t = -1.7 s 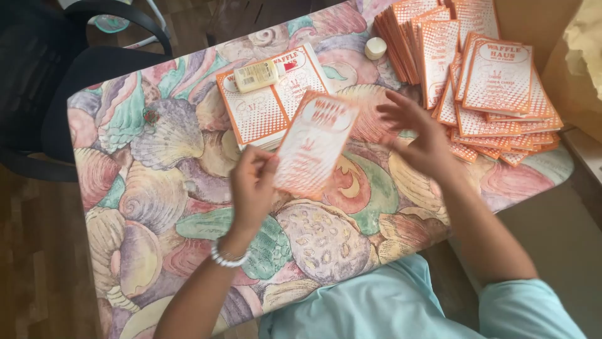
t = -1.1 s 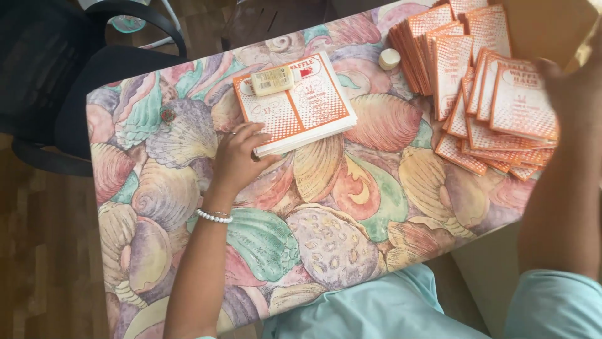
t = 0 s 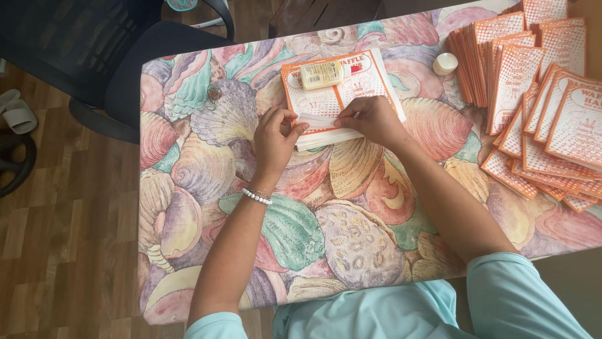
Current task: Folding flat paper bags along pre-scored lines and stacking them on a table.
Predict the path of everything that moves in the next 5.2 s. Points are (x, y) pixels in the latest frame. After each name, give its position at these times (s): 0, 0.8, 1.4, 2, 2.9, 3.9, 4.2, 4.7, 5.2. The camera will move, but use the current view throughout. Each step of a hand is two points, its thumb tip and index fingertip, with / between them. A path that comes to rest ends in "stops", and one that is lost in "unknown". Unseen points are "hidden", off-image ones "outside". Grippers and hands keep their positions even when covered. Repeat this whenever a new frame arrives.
unfolded Waffle Haus paper bag sheets: (340, 95) (338, 96) (338, 94) (339, 96) (340, 51) (330, 169) (335, 167) (340, 155) (347, 153)
left hand: (308, 124)/(295, 119) (306, 138)/(308, 138) (298, 126)/(302, 105) (304, 103)/(288, 119) (276, 64)/(273, 90) (301, 131)/(308, 136) (264, 142)/(274, 147) (285, 157)/(292, 154) (285, 160)/(297, 161)
right hand: (338, 122)/(340, 118) (337, 117)/(335, 110) (330, 120)/(331, 118) (330, 81)/(323, 63) (388, 91)/(410, 4) (366, 172)/(355, 79) (382, 166)/(377, 116) (380, 156)/(393, 117) (382, 157)/(400, 116)

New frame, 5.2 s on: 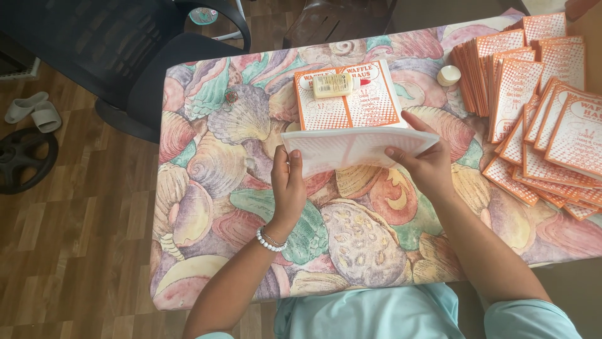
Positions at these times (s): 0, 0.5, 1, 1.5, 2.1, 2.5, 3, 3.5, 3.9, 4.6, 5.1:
unfolded Waffle Haus paper bag sheets: (351, 149) (349, 145) (349, 146) (349, 142) (350, 141) (369, 210) (364, 205) (365, 203) (364, 202) (358, 161) (359, 155)
left hand: (292, 152)/(303, 153) (299, 150)/(306, 143) (293, 152)/(301, 152) (295, 151)/(303, 156) (296, 154)/(306, 159) (308, 181)/(306, 170) (316, 170)/(319, 168) (317, 171)/(318, 170) (315, 171)/(317, 169) (306, 163)/(307, 175) (307, 165)/(311, 171)
right hand: (384, 154)/(401, 116) (378, 151)/(410, 105) (385, 150)/(402, 116) (382, 150)/(396, 123) (337, 122)/(341, 120) (351, 163)/(347, 160) (344, 168)/(341, 166) (342, 166)/(340, 161) (343, 166)/(343, 162) (406, 161)/(460, 87) (403, 145)/(451, 109)

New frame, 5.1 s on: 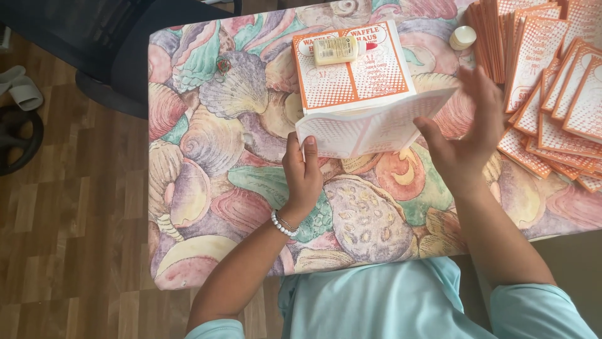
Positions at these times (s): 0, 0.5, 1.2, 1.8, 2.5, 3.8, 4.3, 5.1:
unfolded Waffle Haus paper bag sheets: (367, 127) (364, 155) (368, 179) stops
left hand: (310, 139)/(314, 145) (317, 157)/(316, 171) (318, 144)/(322, 138) (319, 142)/(321, 141) (322, 146)/(328, 145) (310, 147)/(309, 150) (329, 164)/(337, 142) (336, 159)/(349, 142)
right hand: (418, 115)/(477, 71) (354, 120)/(359, 124) (347, 137)/(346, 136) (356, 139)/(356, 137) (360, 148)/(355, 147) (360, 148)/(346, 145) (360, 151)/(359, 147) (372, 146)/(367, 145)

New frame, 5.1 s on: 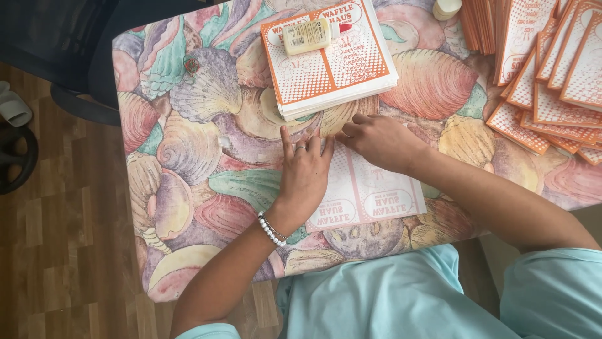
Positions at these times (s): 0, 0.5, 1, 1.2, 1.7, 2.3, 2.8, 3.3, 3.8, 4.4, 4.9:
unfolded Waffle Haus paper bag sheets: (354, 179) (353, 180) (354, 179) (354, 179) (353, 179) (353, 179) (354, 179) (353, 180) (354, 178) (355, 179) (399, 120)
left hand: (316, 158)/(328, 138) (326, 154)/(334, 136) (322, 153)/(339, 136) (323, 151)/(340, 136) (325, 154)/(343, 137) (327, 152)/(348, 134) (329, 151)/(351, 132) (313, 160)/(330, 139) (303, 161)/(316, 139) (356, 158)/(348, 127) (356, 132)/(356, 123)
right hand: (353, 141)/(348, 139) (361, 141)/(356, 140) (372, 138)/(362, 135) (372, 138)/(362, 135) (377, 137)/(368, 136) (383, 134)/(379, 136) (404, 132)/(401, 132) (380, 140)/(375, 139) (337, 148)/(335, 148) (398, 131)/(393, 134) (438, 105)/(434, 98)

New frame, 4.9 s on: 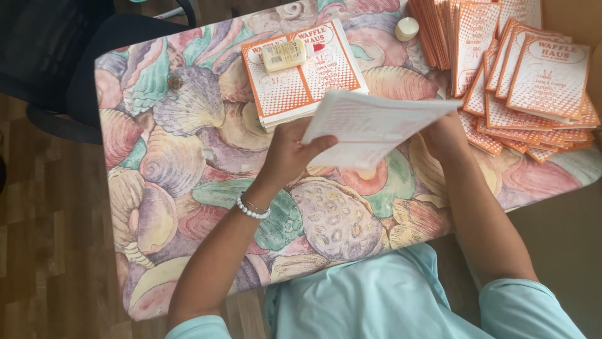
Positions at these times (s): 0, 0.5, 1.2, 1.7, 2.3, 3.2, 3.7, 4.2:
unfolded Waffle Haus paper bag sheets: (373, 129) (344, 125) (348, 142) (339, 193) stops
left hand: (333, 139)/(334, 131) (306, 133)/(310, 133) (317, 158)/(314, 173) (291, 166)/(291, 158) (300, 171)/(294, 155) stops
right hand: (407, 116)/(403, 110) (462, 82)/(443, 79) (287, 107)/(287, 113) (298, 147)/(295, 142) (298, 147)/(294, 142) (309, 156)/(304, 155) (313, 155)/(316, 155) (313, 155)/(316, 154)

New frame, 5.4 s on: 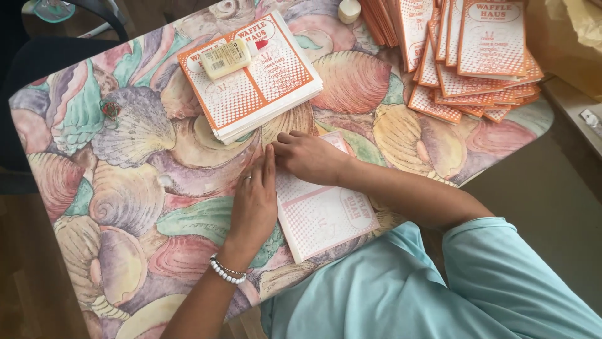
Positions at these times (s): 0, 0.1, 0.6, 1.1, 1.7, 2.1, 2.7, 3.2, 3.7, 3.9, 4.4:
left hand: (266, 183)/(271, 144) (266, 183)/(274, 144) (264, 183)/(275, 154) (267, 175)/(278, 150) (266, 177)/(280, 150) (268, 176)/(285, 148) (273, 176)/(285, 145) (277, 177)/(287, 148) (256, 172)/(268, 157) (264, 171)/(270, 154) (281, 173)/(267, 154)
right hand: (280, 159)/(284, 162) (285, 156)/(288, 159) (337, 128)/(327, 135) (331, 130)/(326, 134) (323, 142)/(317, 141) (326, 143)/(308, 143) (325, 142)/(308, 142) (349, 127)/(343, 129) (333, 139)/(328, 141) (303, 153)/(300, 156) (339, 134)/(338, 140)

